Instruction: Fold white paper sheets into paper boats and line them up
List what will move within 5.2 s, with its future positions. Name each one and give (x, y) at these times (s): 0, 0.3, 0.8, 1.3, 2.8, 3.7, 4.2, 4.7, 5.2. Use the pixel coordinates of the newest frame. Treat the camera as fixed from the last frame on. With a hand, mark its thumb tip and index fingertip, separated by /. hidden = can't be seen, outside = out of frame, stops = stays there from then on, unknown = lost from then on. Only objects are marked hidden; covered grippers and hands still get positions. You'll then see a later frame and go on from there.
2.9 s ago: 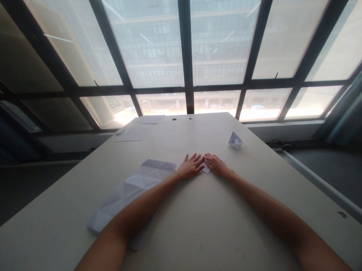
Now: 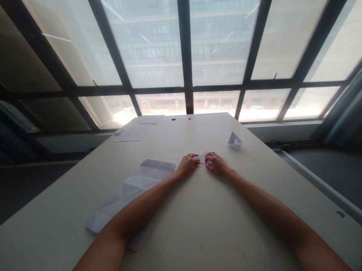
left hand: (199, 161)/(202, 161) (199, 162)/(202, 161) (199, 161)/(202, 161) (198, 162)/(201, 160) (195, 161)/(199, 151) (195, 158)/(198, 157) (193, 156)/(196, 154) (193, 157)/(195, 156) (190, 156)/(192, 153)
right hand: (208, 163)/(205, 162) (207, 161)/(205, 160) (210, 159)/(210, 155) (209, 159)/(209, 156) (211, 157)/(209, 145) (212, 154)/(209, 150) stops

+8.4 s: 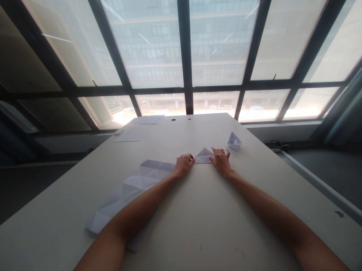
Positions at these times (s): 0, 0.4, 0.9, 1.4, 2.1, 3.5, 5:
right hand: (212, 156)/(211, 148) (210, 159)/(210, 153) (210, 159)/(211, 154) (208, 158)/(213, 156) (206, 159)/(209, 154) (208, 157)/(208, 153) (217, 152)/(217, 152)

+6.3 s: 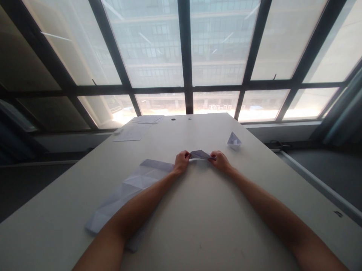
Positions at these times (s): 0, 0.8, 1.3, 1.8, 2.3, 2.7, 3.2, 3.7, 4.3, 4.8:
small folded white paper: (200, 155) (202, 153) (201, 154) (201, 153) (202, 156) (203, 159) (206, 159) (205, 159) (202, 159) (200, 158)
left hand: (191, 154)/(191, 157) (191, 155)/(191, 157) (190, 154)/(190, 157) (190, 155)/(190, 157) (191, 157)/(192, 155) (195, 162)/(199, 162) (198, 165)/(206, 164) (196, 163)/(204, 163) (198, 164)/(203, 161) (188, 158)/(194, 153)
right hand: (210, 159)/(210, 159) (216, 154)/(213, 152) (213, 154)/(213, 159) (213, 156)/(212, 156) (216, 156)/(215, 157) (215, 156)/(217, 156) (217, 158)/(218, 155) (215, 157)/(213, 158) stops

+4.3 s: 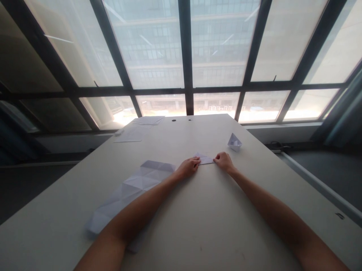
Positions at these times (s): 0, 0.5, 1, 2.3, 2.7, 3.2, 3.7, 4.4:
small folded white paper: (203, 160) (200, 159) (203, 154) (201, 163) (201, 160) (199, 160) (202, 167) (203, 161)
left hand: (198, 165)/(203, 162) (188, 159)/(194, 154) (192, 158)/(192, 159) (197, 162)/(189, 156) (201, 164)/(199, 162) (199, 164)/(199, 159) (202, 170)/(208, 162) (198, 164)/(203, 161)
right hand: (214, 159)/(214, 161) (213, 162)/(213, 161) (216, 155)/(216, 156) (213, 163)/(211, 164) (213, 162)/(211, 164) (202, 170)/(199, 173) (206, 161)/(204, 156) (213, 159)/(211, 155)

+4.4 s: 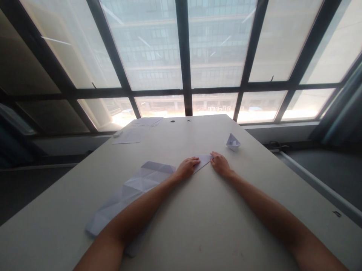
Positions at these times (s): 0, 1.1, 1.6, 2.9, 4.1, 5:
left hand: (197, 164)/(202, 162) (200, 166)/(195, 157) (199, 163)/(196, 157) (192, 160)/(197, 153) (198, 165)/(200, 157) (200, 167)/(203, 165)
right hand: (212, 159)/(211, 156) (207, 162)/(209, 157) (205, 162)/(207, 157) (209, 159)/(207, 162) (203, 167)/(202, 158) (206, 163)/(205, 162)

